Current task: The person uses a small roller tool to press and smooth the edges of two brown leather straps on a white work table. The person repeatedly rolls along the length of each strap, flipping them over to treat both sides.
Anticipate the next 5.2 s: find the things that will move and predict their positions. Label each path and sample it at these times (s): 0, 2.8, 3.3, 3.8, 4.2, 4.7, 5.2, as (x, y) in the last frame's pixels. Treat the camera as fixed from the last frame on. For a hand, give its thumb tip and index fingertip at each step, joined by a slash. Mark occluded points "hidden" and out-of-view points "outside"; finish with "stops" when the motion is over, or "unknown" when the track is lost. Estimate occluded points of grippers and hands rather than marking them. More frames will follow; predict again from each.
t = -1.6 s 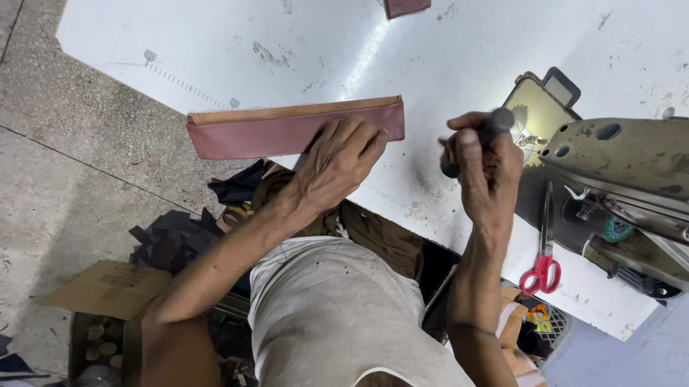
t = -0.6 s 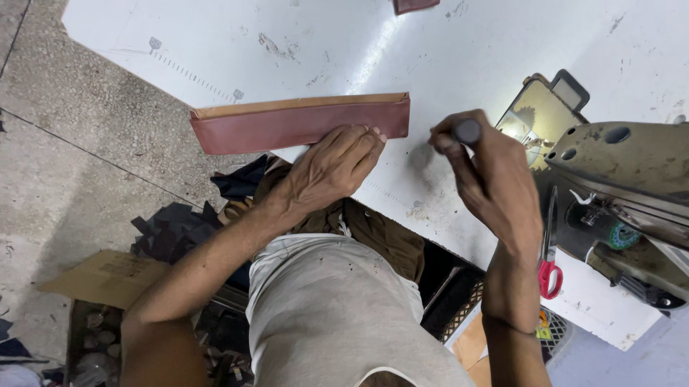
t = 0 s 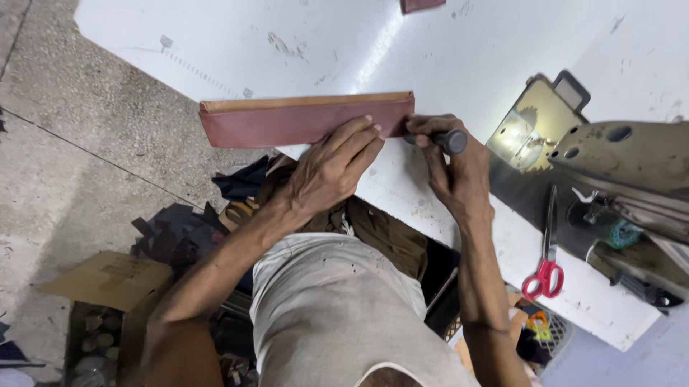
black metal pressing tool: (437, 140) (463, 126) (464, 121) (468, 120) (447, 127) (469, 157) (465, 108)
brown leather strap: (307, 119) (338, 87) (338, 87) (338, 87) (338, 87) (325, 91) (374, 117)
right hand: (426, 137)/(429, 130) (453, 120)/(454, 111) (453, 111)/(453, 107) (459, 122)/(458, 115) (442, 128)/(440, 124) (445, 143)/(448, 135) (455, 115)/(461, 99)

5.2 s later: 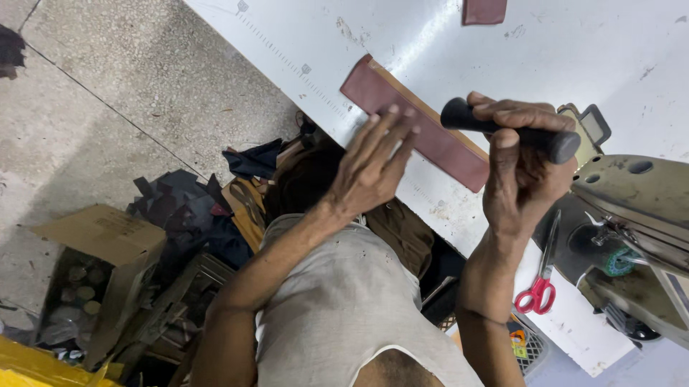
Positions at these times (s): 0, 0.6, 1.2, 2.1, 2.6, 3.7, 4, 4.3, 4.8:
black metal pressing tool: (509, 130) (427, 37) (496, 97) (477, 136) (488, 129) (537, 64) (523, 59) (497, 71) (415, 63)
brown leather strap: (418, 124) (412, 119) (390, 73) (400, 67) (398, 70) (443, 51) (445, 49) (428, 49) (410, 44)
left hand: (406, 148)/(411, 123) (370, 122)/(368, 95) (330, 82)/(326, 44) (377, 104)/(387, 57) (383, 103)/(395, 60) (409, 9)/outside outside outside outside
right hand: (499, 135)/(506, 121) (401, 33)/(400, 30) (494, 93)/(488, 85) (472, 134)/(469, 128) (476, 127)/(474, 120) (536, 53)/(522, 59) (522, 47)/(508, 46) (481, 62)/(475, 52) (401, 71)/(403, 61)

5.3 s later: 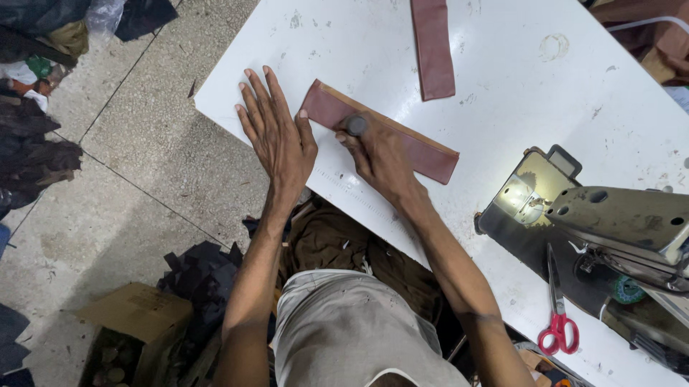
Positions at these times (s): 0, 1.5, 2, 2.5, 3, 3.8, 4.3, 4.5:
black metal pressing tool: (353, 127) (453, 108) (453, 102) (445, 104) (484, 105) (448, 90) (446, 101) (438, 99)
brown leather strap: (432, 32) (439, 46) (394, 39) (392, 39) (395, 47) (376, 33) (378, 64) (379, 70)
left hand: (301, 105)/(264, 66) (426, 64)/(446, 47) (415, 73)/(415, 75) (421, 84)/(432, 82) (410, 94)/(418, 97) (402, 87)/(412, 84) (406, 87)/(421, 86) (407, 86)/(420, 84)
right hand: (344, 131)/(350, 123) (423, 115)/(438, 105) (427, 103)/(438, 95) (431, 99)/(440, 99) (472, 93)/(468, 92) (453, 78)/(446, 84) (417, 106)/(431, 94) (421, 94)/(429, 87)

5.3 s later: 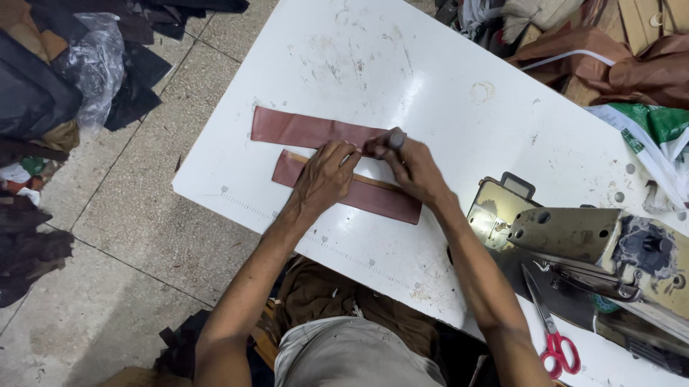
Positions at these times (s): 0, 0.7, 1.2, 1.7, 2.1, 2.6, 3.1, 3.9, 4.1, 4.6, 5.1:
black metal pressing tool: (385, 144) (424, 134) (423, 150) (430, 131) (388, 149) (398, 138) (330, 137) (433, 141) (481, 161) (480, 157) (473, 230)
brown leather strap: (321, 132) (328, 134) (327, 136) (328, 134) (323, 136) (324, 136) (329, 133) (335, 135) (338, 136) (351, 155) (377, 215)
left hand: (351, 160)/(362, 147) (350, 168)/(373, 151) (353, 164)/(365, 151) (353, 159)/(363, 148) (304, 148)/(309, 130) (287, 135)/(287, 115) (243, 127)/(243, 113) (286, 118)/(259, 112) (284, 113)/(267, 113) (410, 230)/(412, 218) (355, 226)/(361, 214)
right hand: (395, 132)/(389, 132) (407, 139)/(407, 136) (412, 146)/(408, 142) (417, 134)/(415, 131) (387, 143)/(384, 139) (368, 145)/(364, 140) (321, 140)/(321, 137) (415, 137)/(417, 137) (461, 150)/(463, 152) (469, 147)/(462, 148) (448, 226)/(454, 220)

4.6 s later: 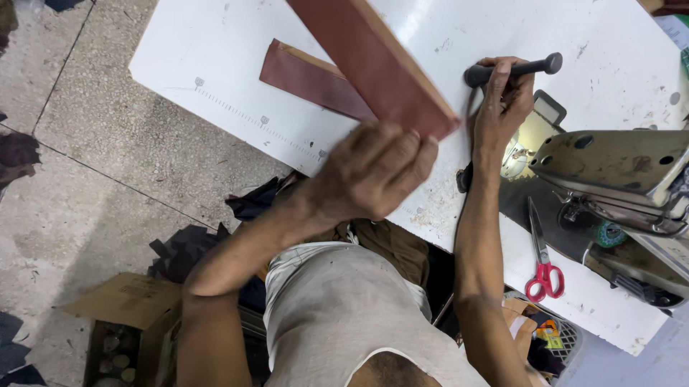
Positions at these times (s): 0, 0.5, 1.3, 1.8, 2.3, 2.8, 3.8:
black metal pressing tool: (514, 70) (497, 157) (491, 109) (482, 106) stops
brown leather strap: (328, 86) (328, 86) (348, 94) (324, 125) (213, 242) (245, 241) hidden
brown leather strap: (361, 48) (381, 134) (365, 114) (352, 126) (239, 238) (266, 236) hidden
left hand: (423, 153)/(429, 138) (355, 147)/(363, 132) (369, 115)/(362, 96) (347, 123)/(336, 88) (228, 229)/(222, 219) (264, 222)/(261, 211) (104, 328)/(42, 335)
right hand: (506, 53)/(494, 57) (469, 150)/(476, 144) (463, 135)/(522, 112) (455, 162)/(486, 143) (456, 162)/(478, 141) (471, 158)/(483, 141) (297, 157)/(303, 92)

